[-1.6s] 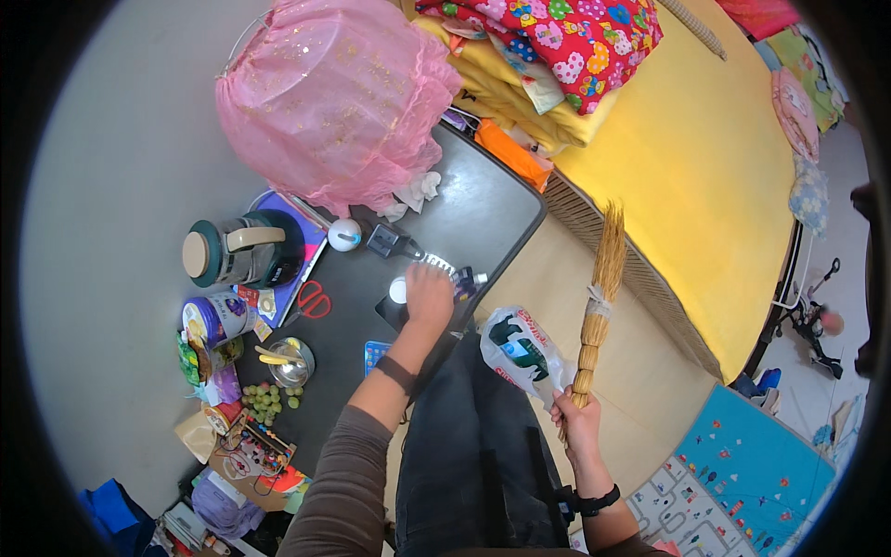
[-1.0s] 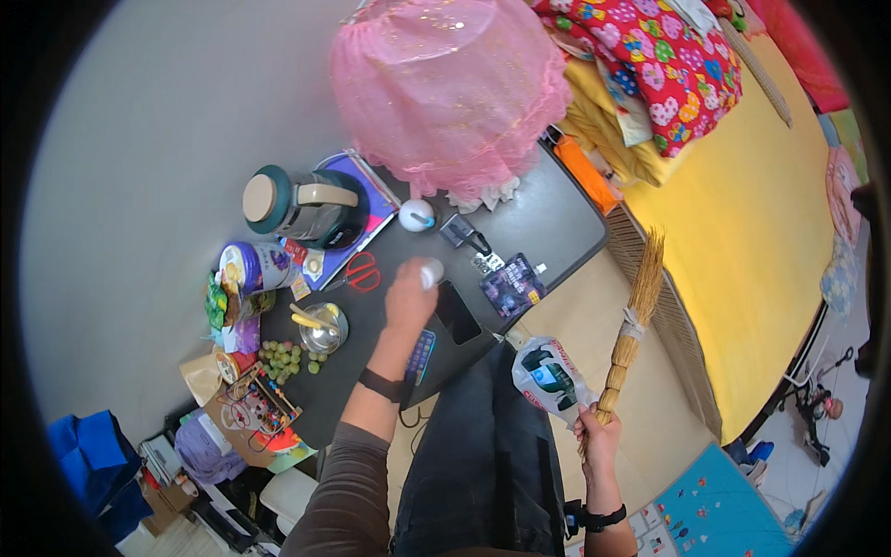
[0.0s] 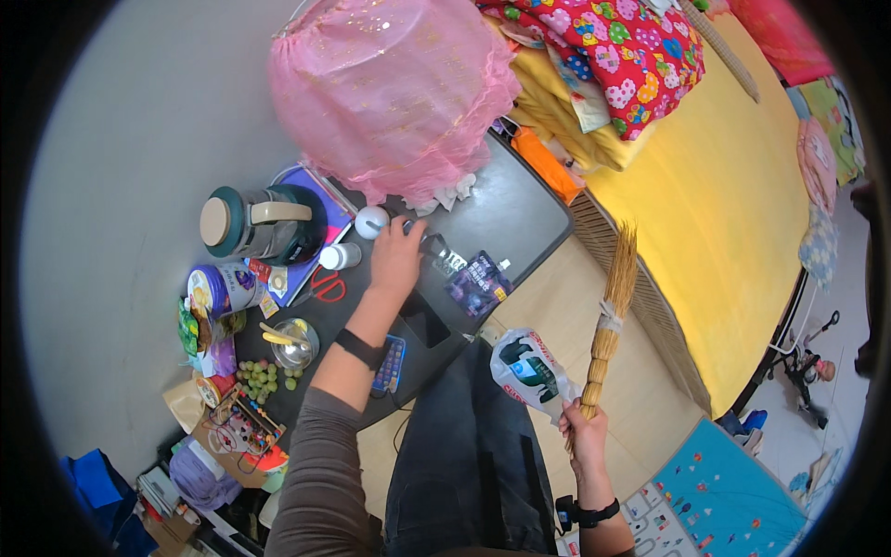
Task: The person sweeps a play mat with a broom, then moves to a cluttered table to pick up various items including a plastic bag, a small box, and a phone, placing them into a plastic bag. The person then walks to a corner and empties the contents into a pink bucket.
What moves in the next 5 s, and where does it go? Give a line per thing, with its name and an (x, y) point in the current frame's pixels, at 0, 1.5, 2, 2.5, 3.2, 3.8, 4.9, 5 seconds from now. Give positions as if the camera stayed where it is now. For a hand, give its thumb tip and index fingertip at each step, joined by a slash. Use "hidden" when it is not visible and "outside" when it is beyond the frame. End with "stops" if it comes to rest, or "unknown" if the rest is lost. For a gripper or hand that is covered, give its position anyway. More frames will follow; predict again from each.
straw hand broom: (610, 323) (609, 342) (603, 328) (604, 304) (633, 313) (703, 304) (685, 279) (682, 283)
white plastic bag with red print: (529, 370) (542, 359) (536, 351) (544, 334) (552, 317) (622, 311) (622, 286) (619, 287)
black charger with strap: (412, 231) (362, 251) stops
crumpled white tissue: (448, 192) (462, 257) (467, 262) (454, 286) hidden hidden hidden hidden
purple spouted drink pouch: (479, 283) (479, 283) (479, 283) (469, 323) (540, 367) (578, 306) stops
silver blister pack: (450, 262) (450, 262) (448, 282) (447, 304) hidden hidden hidden hidden
left hand: (418, 254)/(423, 224) (465, 260)/(459, 244) (465, 279)/(465, 240) (456, 301)/(455, 272) (565, 328)/(561, 322) (634, 337)/(624, 343) (503, 124)/(495, 119) (507, 124)/(501, 117)
right hand: (566, 402)/(570, 407) (556, 402)/(560, 408) (551, 389)/(556, 395) (551, 373)/(558, 379) (568, 394)/(577, 397) (663, 351)/(664, 355) (660, 334)/(663, 340) (657, 336)/(661, 341)

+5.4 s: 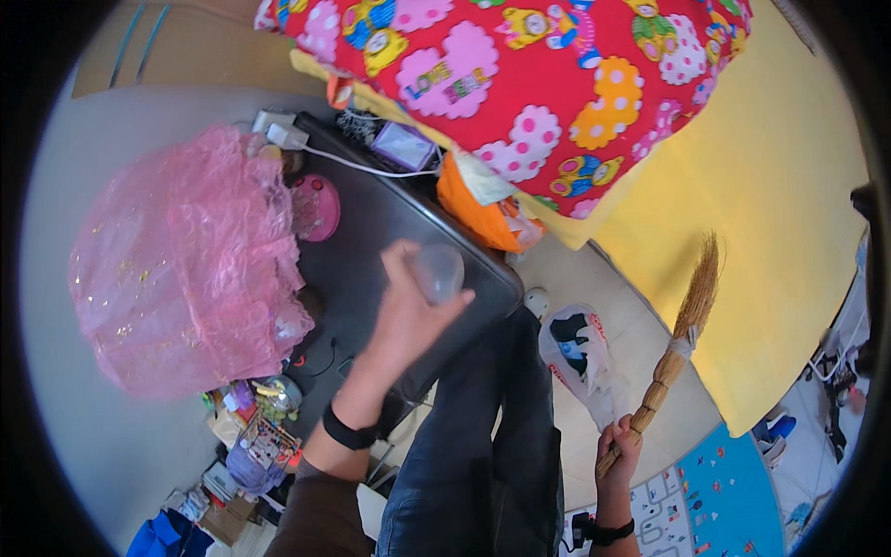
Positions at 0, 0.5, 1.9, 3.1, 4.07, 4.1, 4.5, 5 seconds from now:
straw hand broom: (677, 354) (670, 360) (623, 403) (649, 368) (638, 363) (638, 361) (609, 385) (604, 513)
white plastic bag with red print: (578, 354) (572, 362) (539, 399) (584, 372) (582, 371) (583, 371) (564, 414) (554, 550)
purple spouted drink pouch: (525, 386) (525, 386) (525, 386) (525, 386) (573, 319) (571, 330) (561, 469) outside
small clear plastic cup: (436, 272) (370, 385) (289, 366) hidden hidden hidden hidden (285, 356)
left hand: (453, 288)/(415, 264) (379, 386)/(372, 372) (301, 358)/(287, 358) (520, 267)/(506, 241) (535, 303)/(533, 291) (535, 317)/(534, 304) (573, 440)/(588, 423) (566, 495)/(595, 474)
right hand: (617, 427)/(624, 430) (616, 430)/(622, 433) (596, 445)/(596, 448) (581, 436)/(589, 440) (576, 429)/(582, 432) (576, 428)/(582, 430) (559, 484)/(568, 483) (562, 556)/(573, 545)

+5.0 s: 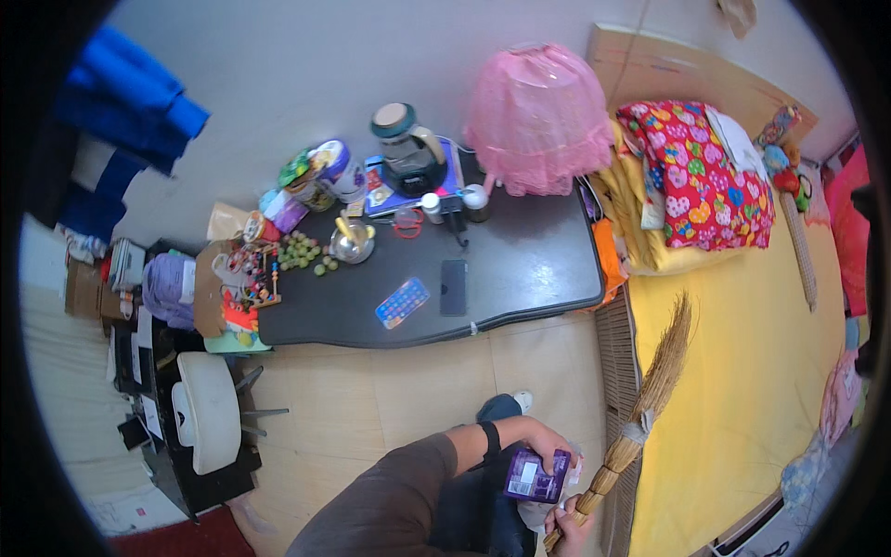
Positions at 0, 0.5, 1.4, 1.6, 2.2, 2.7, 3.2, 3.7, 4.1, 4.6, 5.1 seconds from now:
straw hand broom: (635, 429) (539, 454) (467, 433) (515, 464) (553, 541) (581, 488) (549, 454) (531, 443) (506, 439) (494, 424) (333, 417)
white plastic bag with red print: (546, 504) outside (450, 467) (457, 493) (470, 529) (467, 506) (447, 498) (429, 489) (422, 486) (424, 499) (414, 421)
purple spouted drink pouch: (536, 473) (511, 498) hidden hidden outside (502, 517) (476, 511) (464, 500) (454, 495) (449, 509) hidden
left hand: (545, 477)/(574, 470) (525, 500)/(552, 471) (508, 448)/(502, 423) (514, 467)/(500, 435) (456, 473)/(468, 453) (433, 453)/(448, 457) (415, 462)/(408, 448) (372, 454)/(372, 445) (376, 454)/(386, 446) (378, 466)/(390, 453) (381, 451)/(394, 446)
right hand: (556, 510)/(569, 501) outside/(494, 545) (435, 548)/(451, 547) (454, 549)/(468, 545) outside outside (502, 540)/(511, 539) (491, 523)/(500, 520) (479, 524)/(490, 523) (473, 522)/(478, 515) (380, 488)/(391, 464)

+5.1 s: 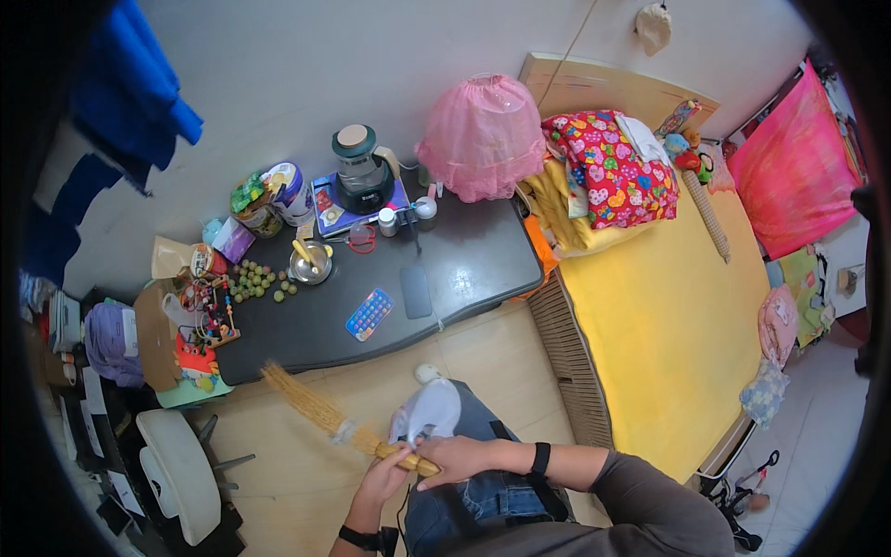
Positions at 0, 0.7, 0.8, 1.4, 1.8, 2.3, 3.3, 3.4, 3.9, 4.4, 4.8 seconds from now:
straw hand broom: (348, 432) (296, 488) (297, 493) (297, 488) (294, 476) (311, 486) (301, 477) (298, 473) (301, 480) (305, 484) (304, 487)
white plastic bag with red print: (426, 412) (347, 444) (352, 451) (351, 441) (343, 431) (347, 432) (339, 427) (341, 425) (340, 430) stops
blue toy phone: (369, 313) (369, 313) (366, 317) (348, 286) (348, 286) (348, 283) (349, 287) (349, 287) (348, 287) (343, 289) (326, 286)
black smartphone: (416, 291) (416, 291) (416, 291) (411, 281) (448, 271) (439, 263) stops
left hand: (402, 450)/(411, 443) (323, 504)/(331, 503) (329, 505)/(334, 507) (334, 503)/(340, 499) (327, 489)/(332, 485) (350, 493)/(352, 490) (334, 485)/(340, 484) (332, 483)/(338, 482) (334, 487)/(340, 486) stops
right hand: (420, 481)/(418, 458) (396, 325)/(384, 299) (390, 325)/(369, 304) (400, 299)/(421, 274) (447, 291)/(468, 277) (343, 311)/(340, 281) (364, 322)/(345, 294) (362, 323)/(345, 295) (364, 321)/(345, 297) (360, 313)/(339, 294) (358, 305)/(347, 279)

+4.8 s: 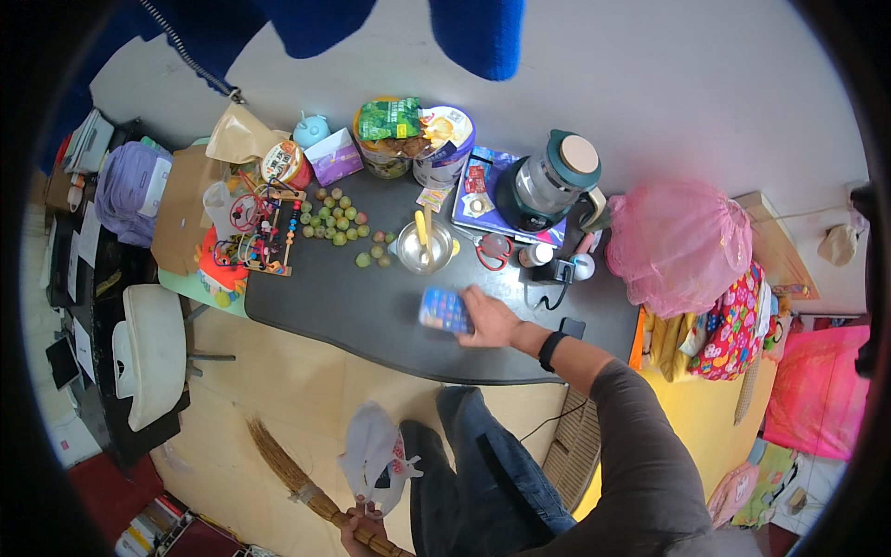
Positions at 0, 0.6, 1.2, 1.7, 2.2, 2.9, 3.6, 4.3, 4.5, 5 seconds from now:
straw hand broom: (312, 497) (314, 514) (310, 510) (313, 502) (315, 494) (318, 487) (308, 487) (255, 523) (240, 542) (197, 533)
white plastic bag with red print: (376, 457) (374, 467) (373, 461) (381, 463) (372, 451) (388, 440) (369, 434) (306, 525) (281, 551) (206, 530)
blue toy phone: (445, 311) (411, 110) (476, 137) (476, 137) (474, 135) (427, 230) stops
black smartphone: (571, 331) (571, 331) (571, 331) (571, 331) (571, 331) (571, 331) (584, 323) (571, 386) (571, 386) hidden
steel bowl with yellow utensils: (425, 245) (425, 245) (424, 229) (384, 200) stops
left hand: (354, 515)/(359, 511) (358, 530)/(362, 525) (353, 528)/(355, 522) (357, 523)/(360, 518) (360, 516)/(362, 511) (361, 511)/(365, 504) (335, 508)/(344, 506) outside/(318, 554) outside (209, 551)/(213, 531)
right hand: (462, 336)/(460, 296) (428, 122)/(443, 95) (438, 243)/(442, 247) (416, 236)/(422, 228) (483, 150)/(492, 139) (430, 269)/(426, 239) (573, 339)/(602, 333) (323, 538)/(312, 528) (290, 555)/(280, 542) outside/(233, 552)

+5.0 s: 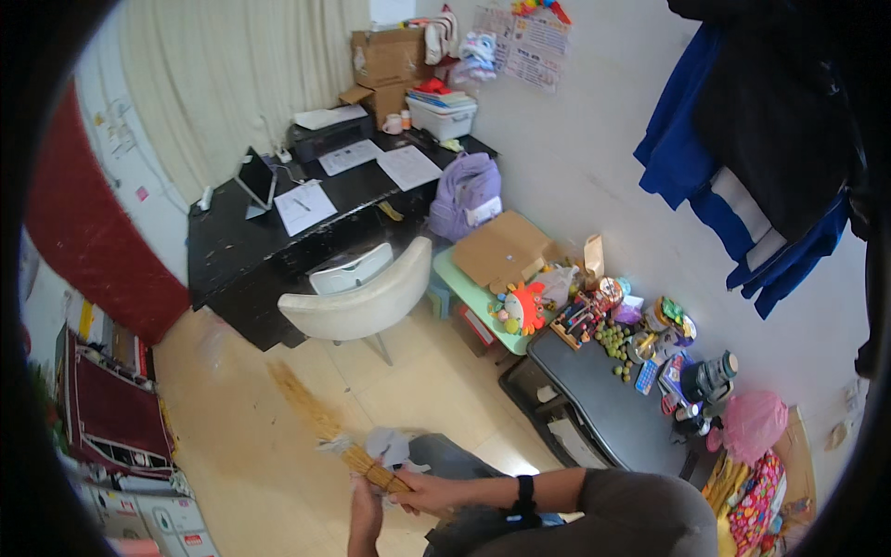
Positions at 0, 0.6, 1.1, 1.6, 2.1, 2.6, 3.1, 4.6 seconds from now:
straw hand broom: (343, 446) (221, 367) (167, 365) (229, 231) stops
white plastic bag with red print: (390, 453) (265, 373) (172, 392) (135, 355) (146, 302) (194, 307) (212, 337) (214, 337)
left hand: (364, 472)/(382, 459) (255, 402)/(256, 393) (172, 402)/(178, 393) (128, 364)/(133, 362) (142, 309)/(146, 307) (191, 316)/(196, 315) (238, 338)/(241, 335) (241, 334)/(244, 337)
right hand: (388, 497)/(386, 493) (266, 426)/(267, 406) (188, 388)/(191, 376) (223, 257)/(233, 248) (145, 318)/(146, 307) (193, 312)/(195, 309) (209, 340)/(210, 337) (209, 341)/(210, 337)

